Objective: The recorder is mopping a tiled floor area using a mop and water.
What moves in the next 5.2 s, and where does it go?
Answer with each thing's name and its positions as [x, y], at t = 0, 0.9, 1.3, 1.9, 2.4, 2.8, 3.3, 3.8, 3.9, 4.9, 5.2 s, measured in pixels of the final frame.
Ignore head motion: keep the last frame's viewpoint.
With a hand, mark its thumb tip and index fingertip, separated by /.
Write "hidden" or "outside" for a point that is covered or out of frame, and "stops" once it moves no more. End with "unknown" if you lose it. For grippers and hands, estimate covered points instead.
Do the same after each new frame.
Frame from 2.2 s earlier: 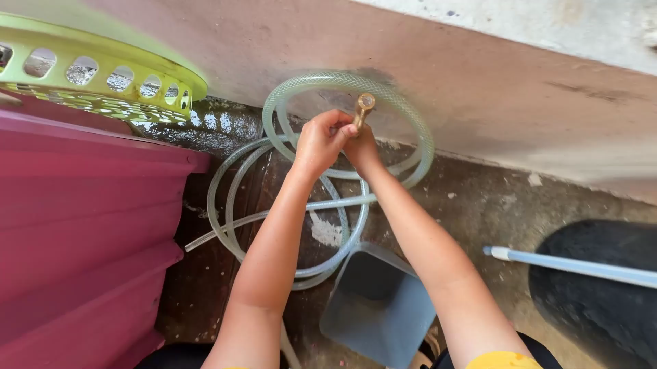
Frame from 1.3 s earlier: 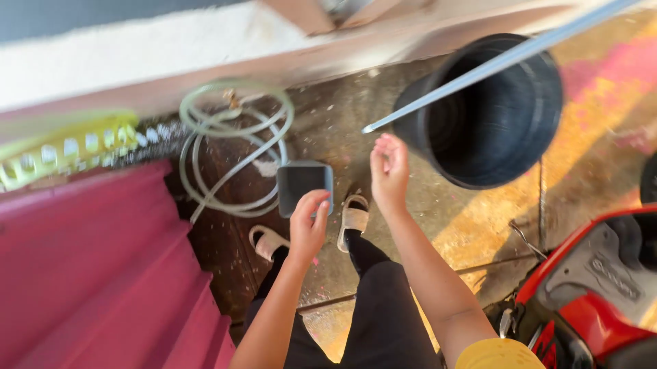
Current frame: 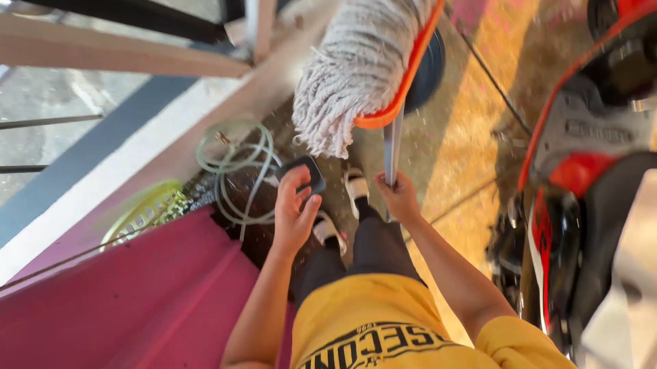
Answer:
string mop with orange head and grey handle: [388, 108] [505, 303] outside outside outside outside outside outside outside outside outside
left hand: [317, 196]/[305, 174] outside/[557, 358] outside outside outside outside outside outside outside outside outside
right hand: [377, 180]/[379, 180] outside outside outside outside outside outside outside outside outside outside

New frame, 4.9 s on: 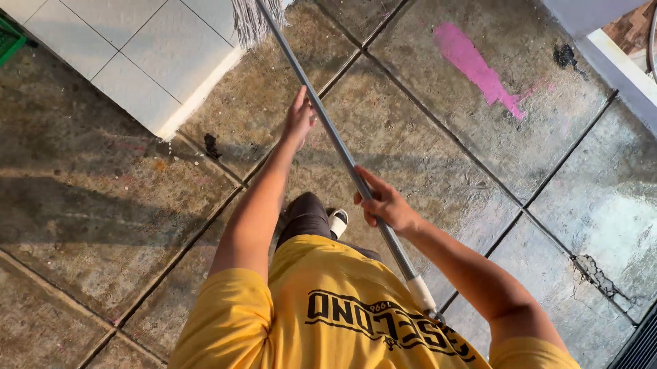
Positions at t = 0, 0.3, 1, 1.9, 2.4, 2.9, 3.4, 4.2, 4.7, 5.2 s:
string mop with orange head and grey handle: [331, 128] [330, 39] outside outside outside outside outside outside outside outside
left hand: [310, 102]/[307, 90] [333, 48]/[334, 22] outside outside outside outside outside outside outside outside
right hand: [364, 207]/[356, 169] [351, 80]/[345, 49] outside outside outside outside outside outside outside outside

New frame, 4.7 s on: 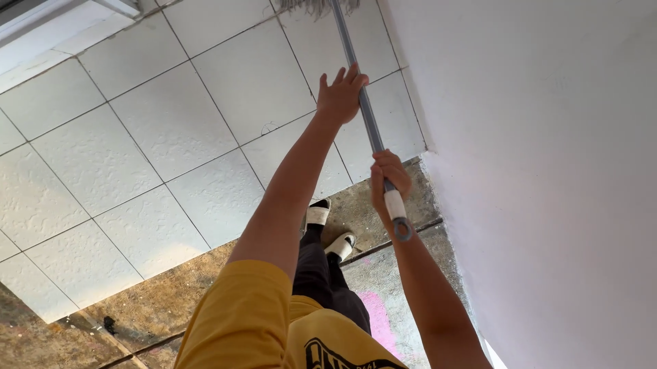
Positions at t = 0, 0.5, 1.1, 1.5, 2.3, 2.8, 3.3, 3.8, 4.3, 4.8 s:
string mop with orange head and grey handle: [365, 106] [390, 117] [425, 164] [475, 230] [484, 302] [526, 304] [425, 318] [418, 323] [325, 326] [310, 340]
left hand: [363, 94]/[365, 85] [387, 102]/[384, 92] [422, 157]/[410, 152] [465, 215]/[457, 212] [465, 281]/[457, 276] [514, 272]/[499, 269] [410, 283]/[407, 285] [425, 276]/[417, 279] [335, 277]/[331, 284] [323, 295]/[321, 296]
right hand: [374, 163]/[376, 175] [401, 171]/[398, 177] [457, 241]/[460, 254] [545, 331]/[539, 340] outside outside outside outside outside outside

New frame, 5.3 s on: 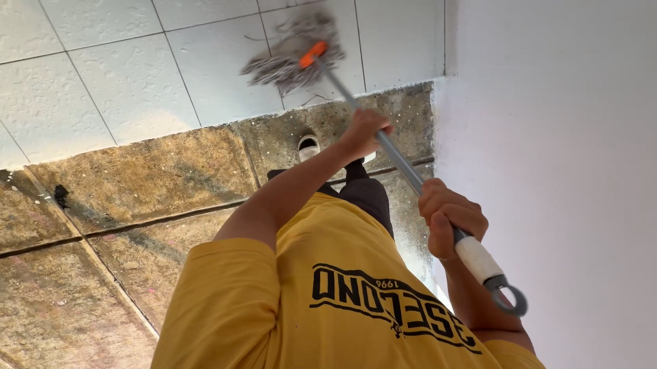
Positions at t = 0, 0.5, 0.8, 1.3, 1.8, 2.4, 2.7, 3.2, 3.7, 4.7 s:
string mop with orange head and grey handle: [387, 144] [402, 170] [430, 153] [443, 120] [362, 83] [378, 70] [425, 97] [395, 4] outside outside
left hand: [391, 135]/[385, 135] [398, 161]/[393, 162] [422, 137]/[420, 139] [434, 97]/[430, 95] [362, 102]/[356, 77] [379, 92]/[381, 65] [445, 113]/[429, 110] [409, 28]/[397, 32] [443, 13]/[437, 15] outside
right hand: [435, 212]/[440, 227] [451, 246]/[455, 258] [485, 226]/[485, 239] [500, 206]/[495, 211] [355, 183]/[367, 170] [388, 145]/[392, 148] [493, 155]/[483, 171] [448, 57]/[446, 70] [485, 25]/[482, 37] outside

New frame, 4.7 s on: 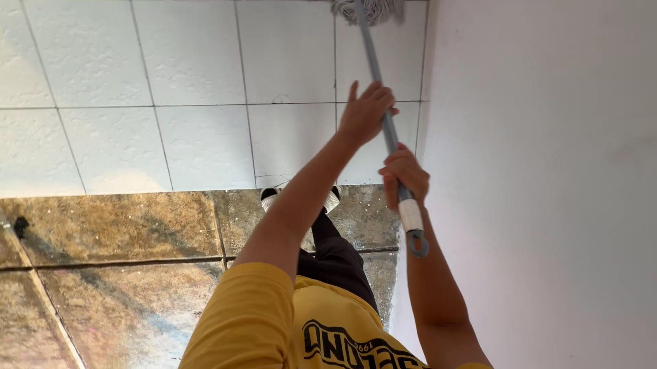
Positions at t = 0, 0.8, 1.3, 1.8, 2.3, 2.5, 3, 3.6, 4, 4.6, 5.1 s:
string mop with orange head and grey handle: [387, 118] [326, 138] [221, 155] [280, 194] [192, 195] [258, 222] [253, 252] [346, 283] [253, 298] [314, 325] [158, 297]
left hand: [395, 109]/[388, 105] [355, 134]/[343, 135] [252, 141]/[244, 149] [314, 189]/[305, 187] [227, 172]/[216, 180] [290, 187]/[279, 193] [276, 215]/[267, 221] [360, 243]/[353, 246] [268, 258]/[264, 264] [334, 275]/[330, 278] [192, 257]/[189, 263]
right hand: [385, 168]/[383, 172] [346, 202]/[348, 213] [232, 223]/[240, 231] [237, 274]/[248, 279] [182, 291]/[197, 295] [231, 322]/[241, 329] [255, 352]/[267, 351] outside outside outside outside

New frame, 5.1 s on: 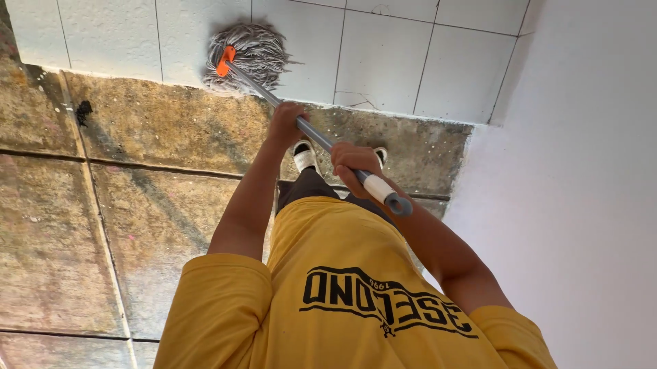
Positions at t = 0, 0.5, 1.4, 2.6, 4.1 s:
string mop with orange head and grey handle: [303, 125] [329, 136] [302, 120] [224, 70] [238, 51]
left hand: [309, 120]/[308, 123] [341, 127]/[339, 128] [320, 116]/[316, 117] [262, 68]/[258, 72] [272, 60]/[265, 55]
right hand: [337, 168]/[340, 175] [336, 185]/[340, 196] [331, 169]/[335, 179] [215, 111]/[219, 126] [192, 107]/[210, 121]

